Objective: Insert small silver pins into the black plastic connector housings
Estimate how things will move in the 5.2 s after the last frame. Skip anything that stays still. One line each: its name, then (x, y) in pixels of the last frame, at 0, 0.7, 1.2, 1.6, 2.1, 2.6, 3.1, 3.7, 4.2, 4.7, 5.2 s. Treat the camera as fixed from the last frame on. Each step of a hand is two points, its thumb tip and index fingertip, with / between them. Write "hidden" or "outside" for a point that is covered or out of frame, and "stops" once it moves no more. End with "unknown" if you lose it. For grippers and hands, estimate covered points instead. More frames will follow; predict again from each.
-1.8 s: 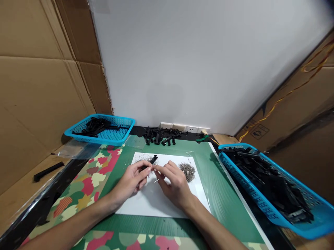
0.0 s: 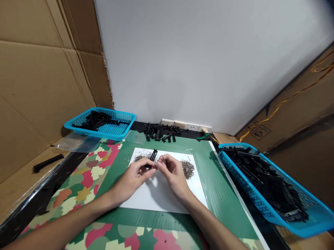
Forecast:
black plastic connector housing: (152, 157) (152, 157) (153, 158) (151, 156) (154, 161) (156, 164) (156, 163) (154, 169) (159, 174) (159, 174) (156, 176)
thin silver metal rod: hidden hidden hidden hidden (164, 184) (164, 186) (165, 183) (166, 179) (167, 167) (167, 156) (159, 173)
left hand: (156, 169)/(157, 168) (153, 166)/(152, 173) (153, 168)/(153, 173) (149, 162)/(155, 163) (150, 168)/(151, 159) (150, 174)/(153, 167) (147, 167)/(149, 169) (152, 172)/(153, 166) (153, 179)/(155, 176) stops
right hand: (158, 162)/(159, 164) (154, 171)/(155, 172) (157, 168)/(155, 168) (160, 171)/(158, 171) (160, 173)/(158, 175) (158, 177)/(161, 184) (158, 173)/(153, 169) (162, 171)/(157, 171) (169, 164)/(161, 166) (166, 158)/(165, 165) (159, 175)/(156, 178)

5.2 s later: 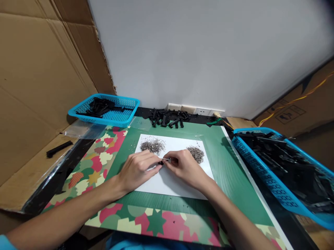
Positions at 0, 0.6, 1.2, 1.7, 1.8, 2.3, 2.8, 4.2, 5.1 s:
black plastic connector housing: (163, 162) (162, 162) (164, 158) (165, 159) (165, 159) (163, 162) (162, 163) (168, 157) (167, 164)
thin silver metal rod: (166, 159) (169, 160) (168, 161) hidden hidden hidden (169, 152) (170, 155) (169, 164)
right hand: (166, 161)/(163, 165) (165, 163)/(169, 167) (165, 164)/(167, 170) (175, 150)/(167, 151) (174, 150)/(169, 151) (165, 152)/(166, 158) (165, 155)/(165, 163) (179, 153)/(172, 155) (174, 163)/(172, 168)

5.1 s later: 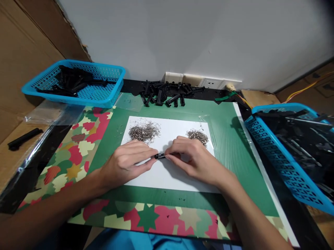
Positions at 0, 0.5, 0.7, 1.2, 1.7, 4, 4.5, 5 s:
thin silver metal rod: (162, 156) (163, 156) (162, 157) (167, 153) (173, 148) hidden hidden hidden
right hand: (169, 155)/(166, 160) (170, 156)/(164, 160) (169, 156)/(167, 165) (169, 156)/(166, 164) (173, 141)/(177, 143) outside (188, 107)/(184, 104) (176, 98)/(175, 96)

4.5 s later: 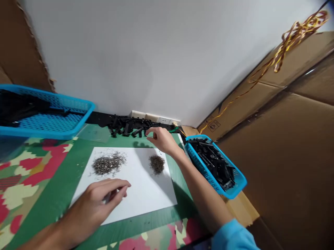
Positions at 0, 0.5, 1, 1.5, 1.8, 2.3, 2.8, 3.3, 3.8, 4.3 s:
black plastic connector housing: (137, 131) (138, 131) (115, 173) (112, 157) (108, 151) (111, 152) (117, 160) (115, 161) (111, 163) (113, 169)
thin silver metal rod: hidden hidden hidden hidden (126, 165) (127, 165) (126, 170) (124, 177) (121, 183) (128, 177)
left hand: (124, 190)/(129, 188) (123, 196)/(131, 196) (112, 167)/(114, 163) (104, 157)/(102, 161) (105, 159)/(101, 163) (108, 160)/(108, 163) (116, 166)/(120, 169) (116, 167)/(115, 178) (115, 169)/(116, 175) (115, 166)/(117, 179)
right hand: (149, 138)/(147, 136) (141, 132)/(140, 130) (122, 174)/(119, 175) (133, 159)/(129, 156) (128, 166)/(127, 166) (130, 167)/(128, 166) (121, 170)/(122, 171) (121, 172)/(119, 172) (121, 173)/(117, 174) (120, 173)/(120, 173)

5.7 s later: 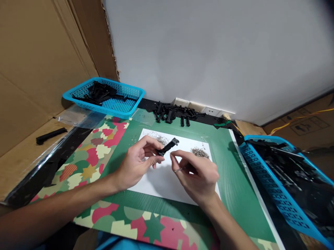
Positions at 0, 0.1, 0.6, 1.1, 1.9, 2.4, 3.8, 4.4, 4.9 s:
black plastic connector housing: (168, 147) (167, 148) (168, 147) (167, 146) (172, 154) (168, 161) (164, 163) (171, 168) outside
thin silver metal rod: (178, 169) (175, 174) (176, 175) (177, 173) (178, 169) hidden (172, 152) hidden hidden
left hand: (164, 158)/(159, 149) (165, 159)/(159, 151) (165, 160)/(158, 151) (166, 161)/(157, 151) (166, 157)/(163, 154) (163, 166)/(168, 160) (162, 166)/(163, 166) (165, 167)/(167, 163) unknown
right hand: (176, 157)/(173, 158) (175, 159)/(171, 163) (171, 159)/(167, 161) (169, 161)/(166, 161) (176, 160)/(169, 162) (176, 165)/(171, 166) (168, 156)/(166, 164) (176, 170)/(174, 170) outside

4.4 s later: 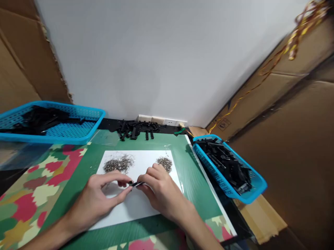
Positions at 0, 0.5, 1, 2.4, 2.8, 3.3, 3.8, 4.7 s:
black plastic connector housing: (136, 184) (253, 162) hidden hidden hidden hidden hidden hidden
black plastic connector housing: (152, 135) (152, 135) (152, 135) (145, 189) (143, 190) (146, 191) (146, 189) (136, 171)
thin silver metal rod: hidden hidden hidden (144, 171) (142, 154) (136, 149) (136, 150) hidden
right hand: (139, 185)/(138, 186) (255, 163)/(260, 168) (244, 147)/(240, 149) (142, 176)/(151, 181) (138, 156)/(142, 160) (135, 153)/(137, 155) (134, 154)/(137, 155) (131, 175)/(133, 177)

